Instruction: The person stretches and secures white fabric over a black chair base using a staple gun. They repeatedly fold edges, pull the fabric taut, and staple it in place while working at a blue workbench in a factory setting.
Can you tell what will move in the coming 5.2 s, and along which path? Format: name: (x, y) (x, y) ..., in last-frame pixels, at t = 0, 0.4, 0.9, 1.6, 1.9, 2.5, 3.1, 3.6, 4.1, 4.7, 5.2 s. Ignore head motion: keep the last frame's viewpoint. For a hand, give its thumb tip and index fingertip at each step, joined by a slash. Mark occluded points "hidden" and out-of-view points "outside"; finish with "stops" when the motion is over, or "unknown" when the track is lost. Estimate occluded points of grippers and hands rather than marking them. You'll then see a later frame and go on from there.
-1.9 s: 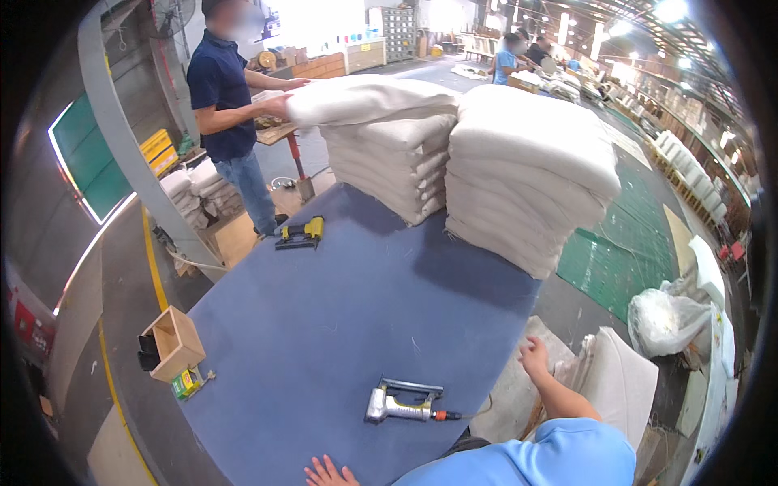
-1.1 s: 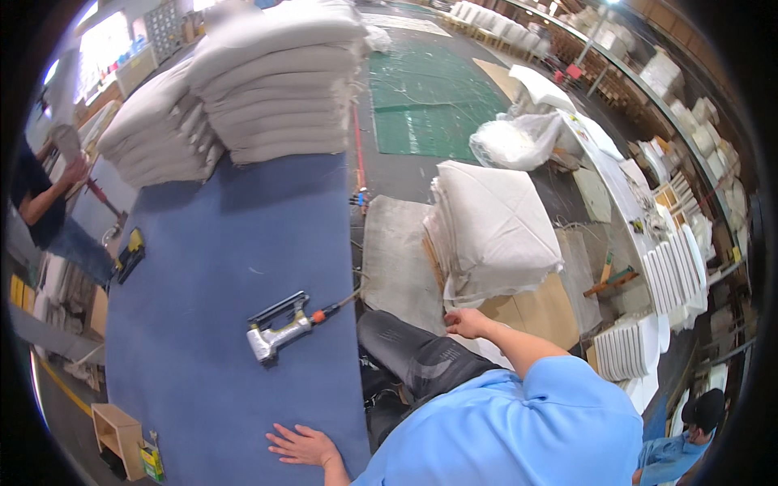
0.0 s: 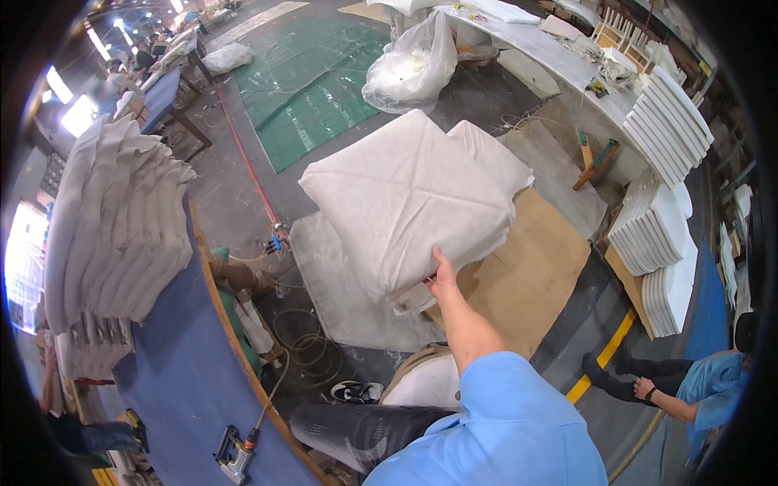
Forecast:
white fabric-covered chair seat with black base: (410, 199) (405, 198) (392, 190) (297, 216) outside outside outside outside hidden outside outside
left hand: (269, 472)/(256, 469) (253, 457)/(242, 454) outside (303, 449)/(257, 450) (317, 485)/outside outside outside outside unknown
right hand: (434, 242)/(432, 248) (436, 229)/(426, 232) (429, 208)/(425, 205) (404, 148)/(386, 155) (263, 408)/(238, 379) outside (230, 480)/(188, 456) outside outside outside/(223, 484) (289, 441)/(290, 434)

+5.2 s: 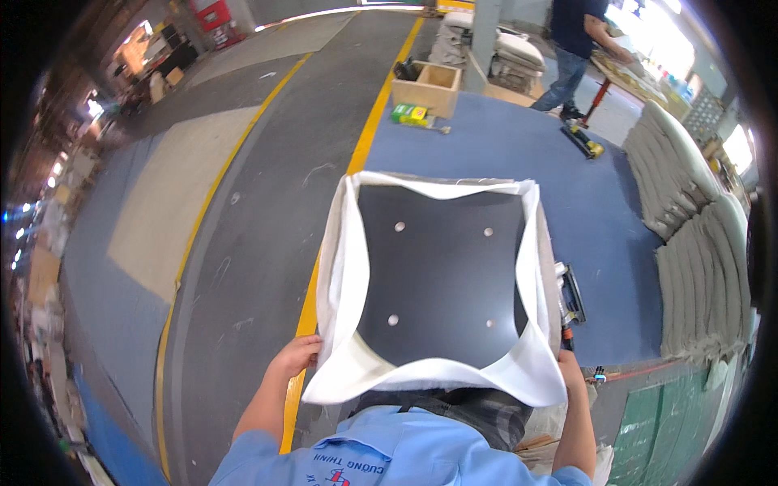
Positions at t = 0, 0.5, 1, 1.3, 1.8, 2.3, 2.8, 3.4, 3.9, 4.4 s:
left hand: (326, 345)/(331, 341) (308, 344)/(316, 339) (346, 360)/(364, 352) (362, 362)/(372, 360) (355, 377)/(361, 373) (347, 381)/(357, 377) (319, 348)/(331, 343) (300, 374)/(306, 373) (449, 222)/(449, 210) (515, 209)/(515, 206)
right hand: (541, 358)/(539, 357) (560, 369)/(554, 361) (471, 384)/(462, 377) (444, 359)/(430, 361) (441, 369)/(430, 371) (552, 374)/(555, 369) (547, 365)/(548, 370) (541, 401)/(541, 409) (552, 252)/(556, 247) (532, 213)/(536, 211)

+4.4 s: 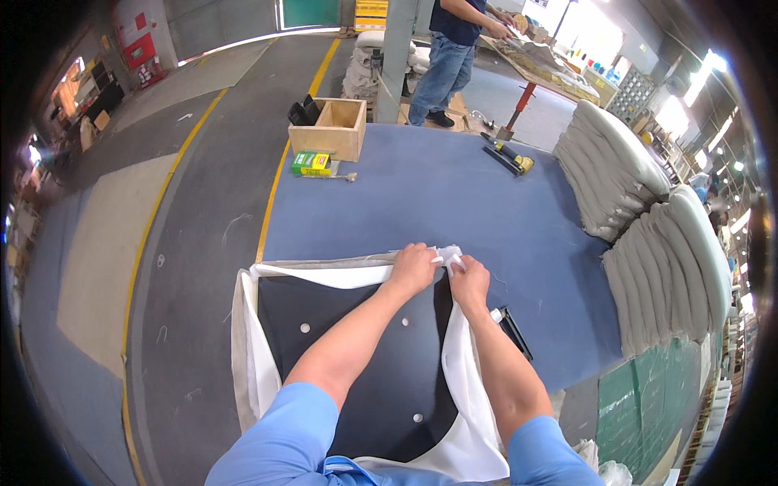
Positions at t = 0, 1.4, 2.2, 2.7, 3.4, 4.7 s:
white fabric-covered chair seat with black base: (359, 371) (366, 367) (359, 370) (351, 374) (352, 385) (352, 385)
silver pneumatic staple gun: (511, 332) (509, 333) (479, 296) (465, 301) (405, 390) (390, 408)
left hand: (435, 262)/(434, 257) (442, 294)/(446, 282) (440, 299)/(441, 287) (440, 301)/(439, 291) (337, 342)/(331, 321) (328, 346)/(322, 325)
right hand: (454, 263)/(459, 258) (505, 343)/(507, 334) (468, 296)/(473, 289) (460, 302)/(460, 282) (429, 356)/(407, 321) (399, 371)/(395, 341)

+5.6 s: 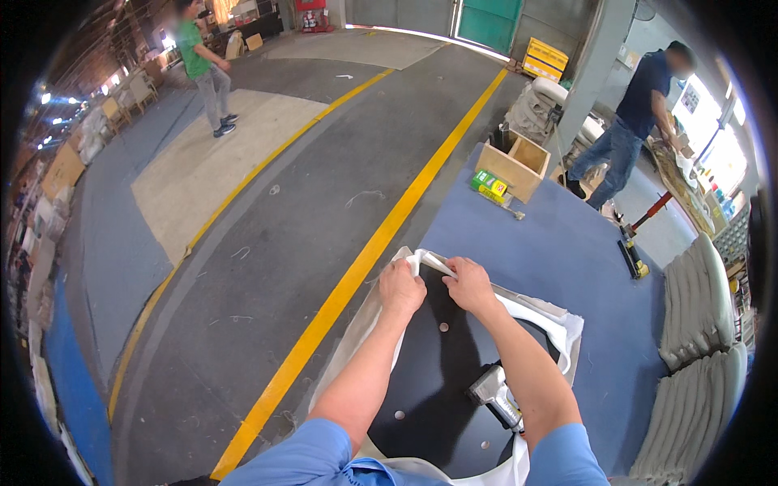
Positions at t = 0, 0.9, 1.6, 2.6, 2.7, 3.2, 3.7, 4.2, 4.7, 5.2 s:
silver pneumatic staple gun: (497, 396) (497, 396) (497, 396) (497, 396) (497, 396) (497, 396) (497, 396) (513, 413) (522, 388) (455, 283)
left hand: (418, 277)/(405, 264) (420, 259)/(423, 258) (413, 261)/(409, 263) (418, 256)/(416, 257) (410, 258)/(407, 256) (427, 267)/(421, 262) (430, 287)/(429, 274) (443, 301)/(432, 274) (446, 304)/(436, 277) (444, 305)/(435, 281)
right hand: (445, 277)/(448, 263) (443, 252)/(444, 251) (430, 257)/(440, 247) (429, 272)/(428, 266) (421, 280)/(417, 274) (422, 297)/(415, 282) (446, 340)/(446, 333) (488, 399)/(502, 391) (503, 377)/(521, 353) (444, 279)/(450, 272)

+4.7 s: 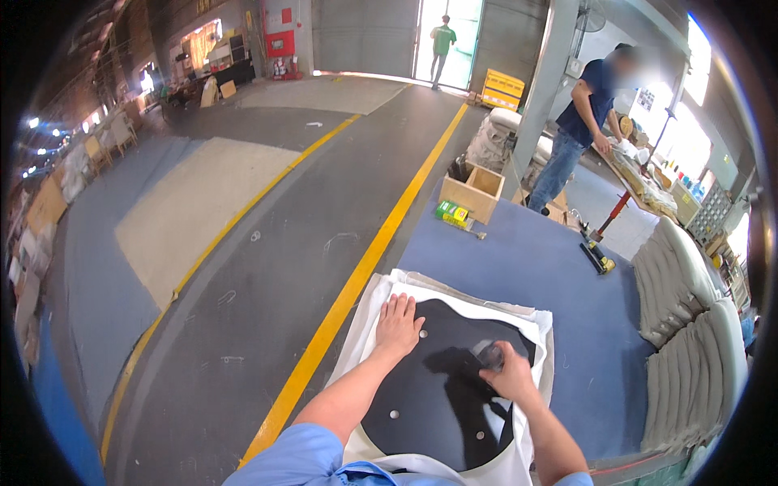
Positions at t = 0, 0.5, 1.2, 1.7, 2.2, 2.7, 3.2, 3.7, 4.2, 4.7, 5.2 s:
white fabric-covered chair seat with black base: (444, 383) (441, 387) (440, 386) (448, 385) (438, 378) (435, 377) (443, 374) (459, 384) (460, 395) stops
silver pneumatic staple gun: (494, 362) (423, 285) (419, 286) (543, 344) (580, 420) (576, 424) (576, 424) (576, 424) (576, 424) hidden hidden
left hand: (422, 317)/(411, 295) (421, 318)/(411, 298) (418, 319)/(413, 302) (416, 317)/(412, 302) (338, 375)/(336, 372) (318, 413)/(329, 411) (327, 410)/(345, 403) (341, 418)/(352, 416) (335, 350)/(335, 350) (390, 294)/(392, 294) (397, 283)/(397, 288)
right hand: (483, 372)/(496, 349) (417, 293)/(423, 288) (410, 299)/(418, 290) (531, 354)/(542, 324) (570, 423)/(589, 399) (516, 454)/(529, 451) (527, 450)/(520, 449) (546, 464)/(539, 466) (573, 421)/(569, 423) (416, 291)/(412, 281) (418, 304)/(413, 300)

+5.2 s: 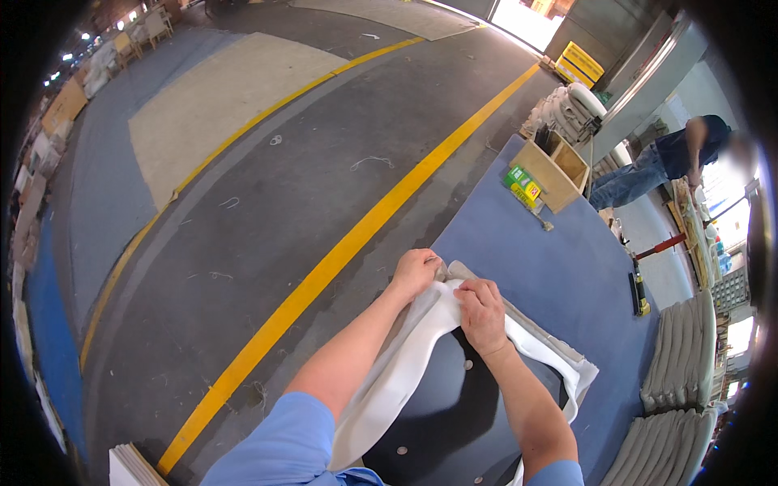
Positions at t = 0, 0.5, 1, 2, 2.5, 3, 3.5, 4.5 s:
right hand: (463, 301)/(459, 295) (465, 305)/(462, 296) (466, 260)/(464, 253) (459, 280)/(460, 274) (458, 279)/(460, 276) (454, 282)/(453, 277) (455, 271)/(455, 274) (459, 275)/(459, 272)

